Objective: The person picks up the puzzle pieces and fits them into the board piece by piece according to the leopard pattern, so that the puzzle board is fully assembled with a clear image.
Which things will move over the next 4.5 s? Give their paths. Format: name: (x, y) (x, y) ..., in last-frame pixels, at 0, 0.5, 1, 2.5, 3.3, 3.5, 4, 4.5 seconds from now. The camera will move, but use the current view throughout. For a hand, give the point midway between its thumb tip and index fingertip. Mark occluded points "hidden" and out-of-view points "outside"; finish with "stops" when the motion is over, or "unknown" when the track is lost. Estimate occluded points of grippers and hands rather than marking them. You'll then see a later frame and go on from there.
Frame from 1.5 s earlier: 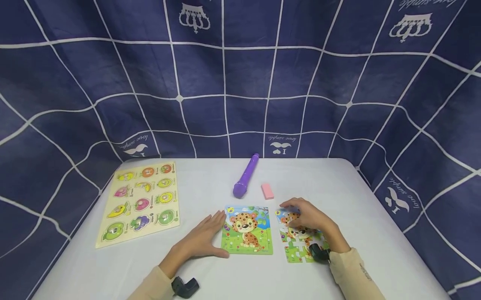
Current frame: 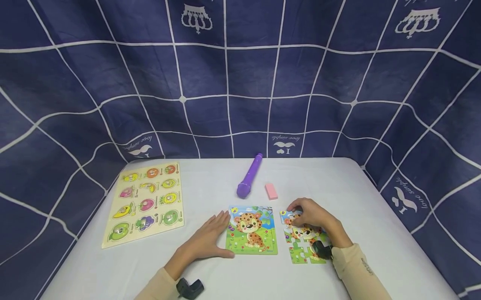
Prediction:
corner puzzle piece with sun and sky: (287, 216) (287, 215) (284, 214) (237, 213) stops
right hand: (289, 221) (288, 218) (286, 217) (241, 220) (237, 219) stops

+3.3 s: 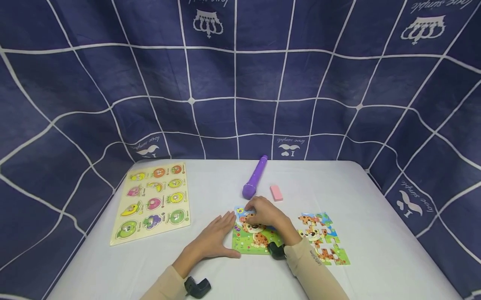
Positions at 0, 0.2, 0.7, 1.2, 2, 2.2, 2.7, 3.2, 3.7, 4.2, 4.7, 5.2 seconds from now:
right hand: (243, 219) (242, 218) (242, 217) (242, 219) (259, 218) (267, 219) (289, 219) (303, 221) (311, 223) stops

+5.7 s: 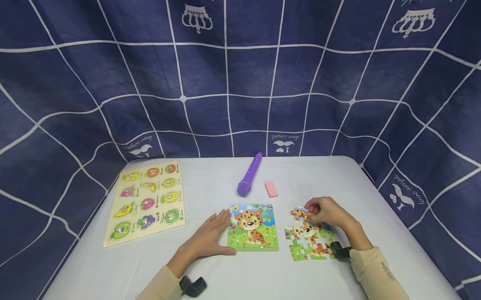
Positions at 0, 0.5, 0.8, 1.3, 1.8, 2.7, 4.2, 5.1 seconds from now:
puzzle piece with leopard forehead: (301, 212) (301, 213) (300, 212) (292, 214) (268, 212) (252, 211) stops
right hand: (306, 218) (307, 219) (306, 218) (297, 218) (274, 216) (256, 215) stops

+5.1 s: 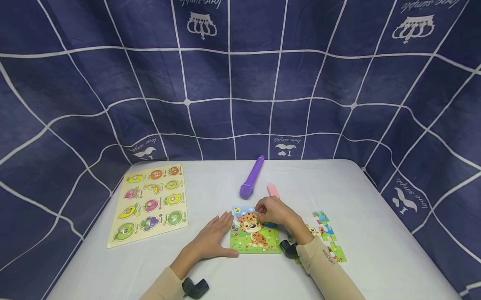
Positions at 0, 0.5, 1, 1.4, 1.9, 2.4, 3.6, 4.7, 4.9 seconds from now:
right hand: (255, 218) (256, 218) (264, 219) (280, 221) (304, 219) (321, 221) (326, 221) stops

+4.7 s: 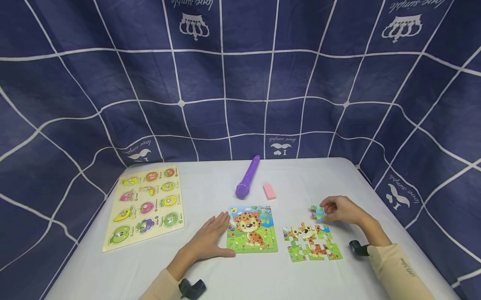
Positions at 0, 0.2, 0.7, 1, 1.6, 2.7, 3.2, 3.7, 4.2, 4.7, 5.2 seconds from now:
blue-green corner puzzle piece: (318, 212) (317, 213) (313, 213) (303, 211) (270, 211) (265, 213) stops
right hand: (321, 217) (320, 217) (315, 218) (304, 214) (273, 214) (263, 217) (263, 218) (262, 218) (259, 217) (259, 217) (263, 216)

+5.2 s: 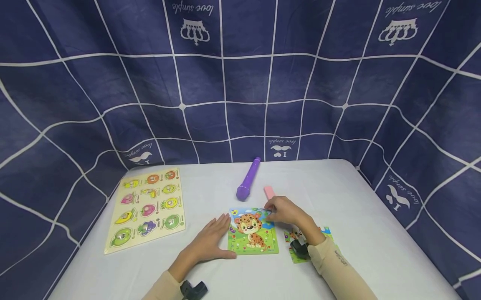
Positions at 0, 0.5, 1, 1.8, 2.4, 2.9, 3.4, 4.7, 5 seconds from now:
edge puzzle piece with leopard cheek: (290, 236) (290, 236) (290, 236) (292, 234) (292, 235) (291, 236) (290, 231) (283, 228) (275, 227)
right hand: (263, 217) (271, 217) (284, 226) (293, 241) (294, 241) (294, 242) (294, 236) (286, 233) (278, 232)

